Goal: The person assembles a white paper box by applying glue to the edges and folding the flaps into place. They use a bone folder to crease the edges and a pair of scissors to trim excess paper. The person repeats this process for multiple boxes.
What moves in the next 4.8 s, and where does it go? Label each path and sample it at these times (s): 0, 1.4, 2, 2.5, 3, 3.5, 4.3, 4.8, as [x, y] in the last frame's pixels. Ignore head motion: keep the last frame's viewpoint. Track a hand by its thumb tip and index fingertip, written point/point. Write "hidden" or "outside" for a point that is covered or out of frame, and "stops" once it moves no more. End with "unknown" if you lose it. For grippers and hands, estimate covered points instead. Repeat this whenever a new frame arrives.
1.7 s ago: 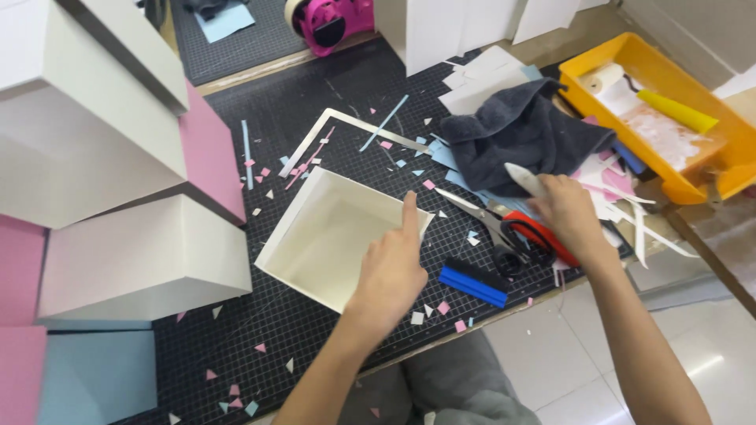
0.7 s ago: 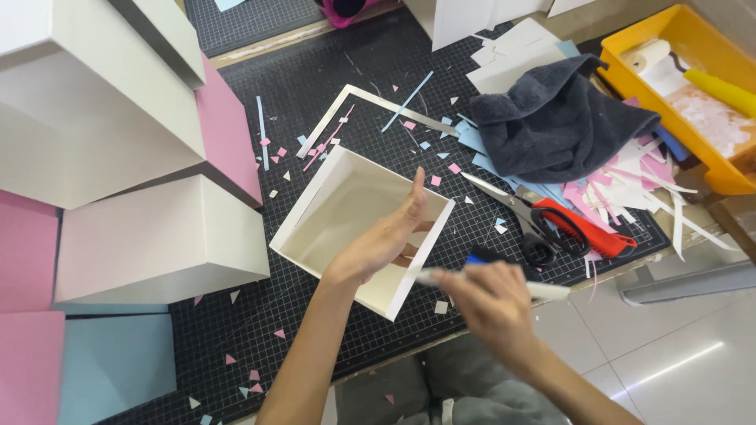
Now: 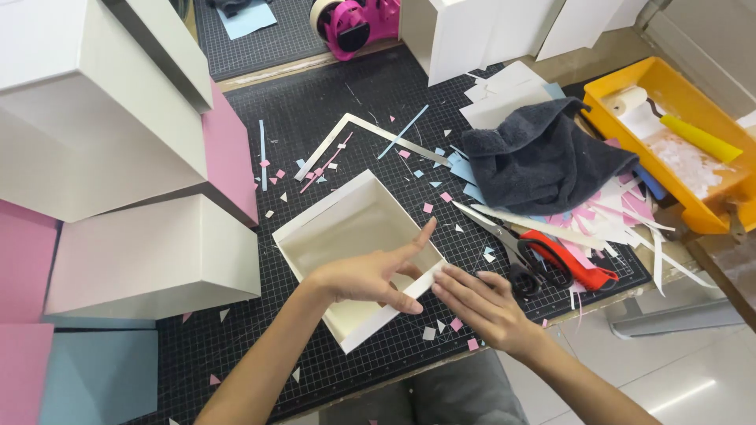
white bone folder: [537, 227] [537, 227] [537, 227] [536, 230] [521, 218] [419, 304] [434, 223] [445, 207]
left hand: [423, 311]/[432, 218] [365, 336]/[377, 346] [359, 351]/[361, 352] [410, 361]/[384, 363] [423, 355]/[405, 295] [419, 340]/[392, 316] [408, 333]/[410, 299] [419, 337]/[408, 303]
right hand: [457, 303]/[438, 289] [435, 302]/[410, 303] [404, 324]/[392, 313] [548, 239]/[550, 233] [532, 241]/[546, 241] [428, 341]/[424, 308] [474, 242]/[433, 220] [461, 219]/[451, 207]

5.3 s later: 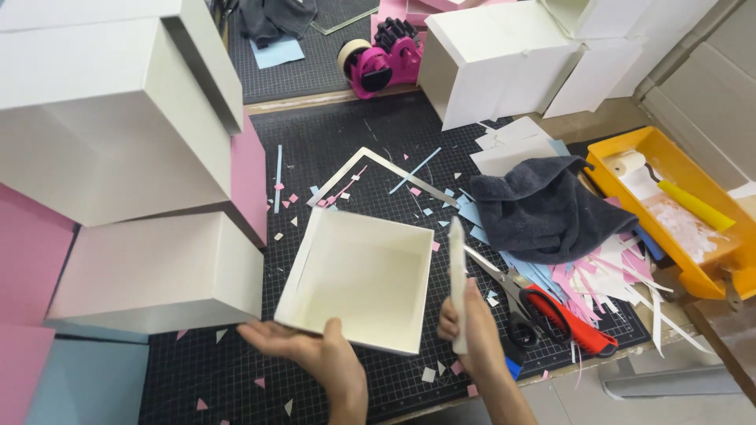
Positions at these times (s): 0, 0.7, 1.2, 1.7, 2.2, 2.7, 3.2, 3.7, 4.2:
white open paper box: [358, 279] [369, 250] [374, 242] [373, 245] [374, 238] stops
white bone folder: [458, 286] [455, 305] [438, 347] [461, 297] [457, 294] [442, 334] [460, 313] [435, 332] [424, 339]
left hand: [336, 324]/[240, 323] [382, 333]/[277, 290] [379, 319]/[288, 267] [376, 319]/[289, 266] [380, 316]/[290, 263] [377, 314]/[289, 257] [369, 312]/[291, 246] stops
right hand: [468, 282]/[441, 274] [451, 314]/[444, 292] [424, 342]/[416, 321] [449, 302]/[443, 285] [438, 277]/[433, 265] [444, 322]/[422, 299] [454, 320]/[433, 292] [425, 329]/[405, 311] [402, 345]/[393, 328]

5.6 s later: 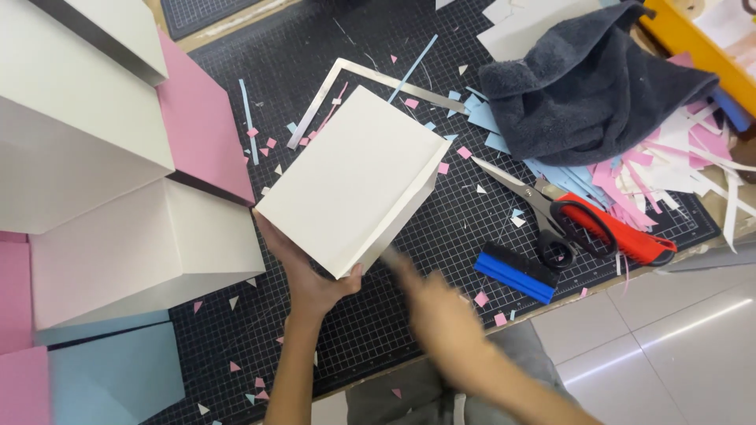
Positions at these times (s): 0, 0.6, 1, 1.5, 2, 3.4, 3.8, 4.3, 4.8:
white open paper box: [353, 182] [353, 180] [352, 182] [373, 194] [349, 207] [353, 219] [353, 221] [355, 222] [356, 229]
white bone folder: [423, 292] [469, 239] [459, 244] [466, 317] [507, 326] [475, 205] [478, 228] [431, 330] [424, 345]
left hand: [364, 271]/[247, 215] [363, 263]/[256, 214] [362, 264]/[256, 214] [291, 183]/[299, 147] [444, 234]/[449, 159] [426, 274]/[429, 160] [426, 268]/[420, 153] [403, 200]/[425, 152] [404, 213]/[422, 152]
right hand: [420, 294]/[400, 267] [465, 260]/[440, 216] [460, 275]/[436, 220] [471, 318]/[446, 309] [514, 337]/[491, 307] [472, 212]/[469, 190] [471, 207]/[468, 191] [422, 324]/[406, 305] [419, 334]/[376, 329]

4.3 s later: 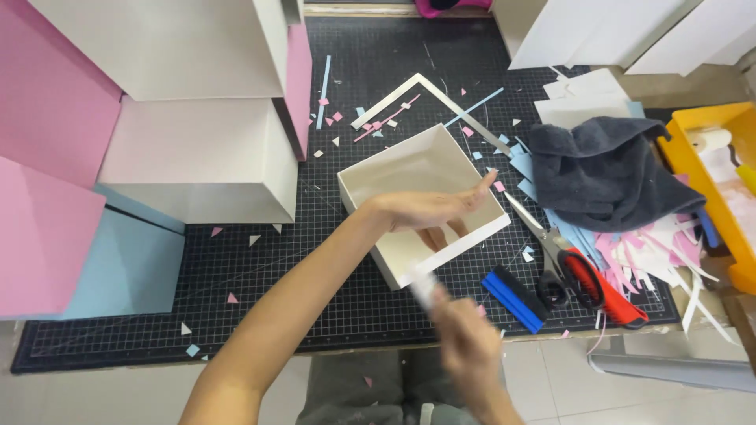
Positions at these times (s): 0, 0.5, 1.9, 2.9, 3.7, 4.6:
white bone folder: [450, 319] [448, 326] [573, 266] [568, 270] [535, 239] [510, 204]
left hand: [485, 192]/[495, 169] [488, 201]/[494, 168] [452, 248]/[462, 260] [379, 258]/[383, 257] [454, 300]/[442, 310] [466, 301]/[446, 313]
right hand: [441, 313]/[435, 291] [443, 317]/[410, 300] [504, 247]/[474, 246] [490, 245]/[461, 235] [547, 275]/[526, 237] [520, 211]/[513, 190]

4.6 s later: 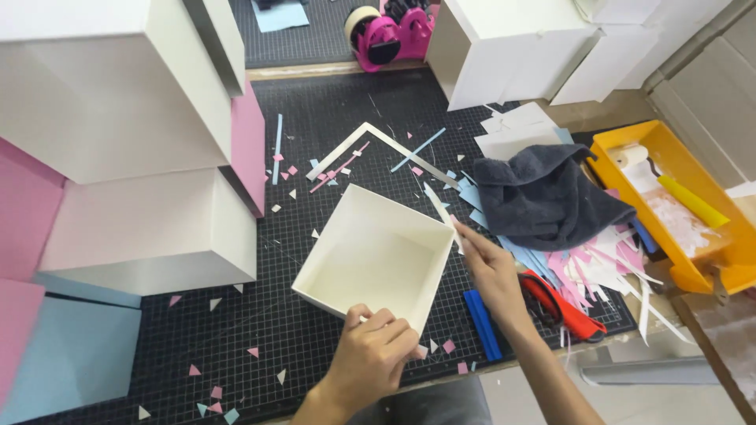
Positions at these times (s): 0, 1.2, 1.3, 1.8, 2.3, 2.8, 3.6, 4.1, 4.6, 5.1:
white open paper box: [376, 260] [362, 263] [359, 267] [360, 270] [357, 269] [357, 272] [350, 274] [352, 272] [354, 272] [324, 227]
white bone folder: [458, 236] [498, 289] [481, 290] [460, 293] [458, 277] [470, 283] [465, 293] [456, 281] [505, 316] [435, 301]
left hand: [422, 338]/[405, 353] [395, 331]/[423, 310] [401, 331]/[426, 307] [423, 307]/[425, 310] [418, 303]/[422, 299] [420, 304]/[422, 304] [409, 308]/[415, 309] [411, 303]/[415, 306] [309, 299]/[263, 247] [385, 243]/[405, 182]
right hand: [467, 243]/[459, 223] [505, 326]/[506, 293] [488, 324]/[493, 289] [460, 325]/[465, 294] [467, 305]/[455, 277] [472, 315]/[469, 280] [477, 308]/[473, 276] [458, 299]/[451, 271] [505, 314]/[497, 292] [433, 309]/[426, 286]

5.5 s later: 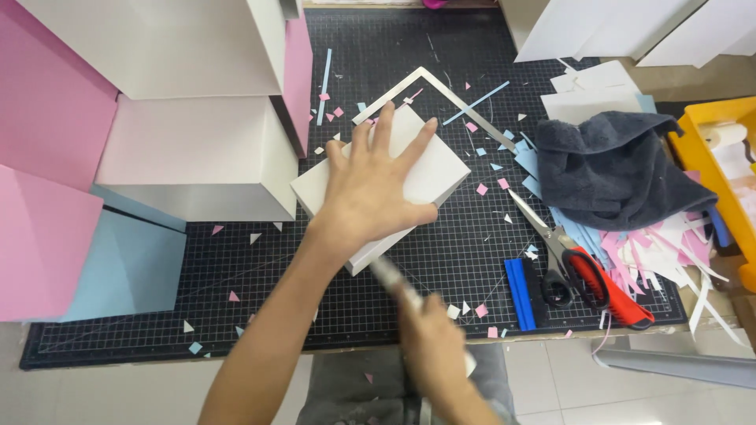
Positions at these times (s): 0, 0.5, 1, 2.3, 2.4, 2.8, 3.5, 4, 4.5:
white open paper box: [382, 187] [380, 190] [381, 190] [386, 182] [386, 182] [394, 179] [399, 171] [393, 173] [389, 175]
white bone folder: [421, 313] [472, 274] [420, 320] [475, 268] [453, 286] [432, 305] [439, 303] [464, 270] [409, 314]
right hand: [409, 310]/[405, 280] [450, 283]/[437, 250] [406, 308]/[398, 283] [452, 261]/[438, 234] [441, 288]/[423, 256] [435, 303]/[416, 280] [415, 302]/[404, 278] [445, 262]/[435, 230] [421, 307]/[384, 267]

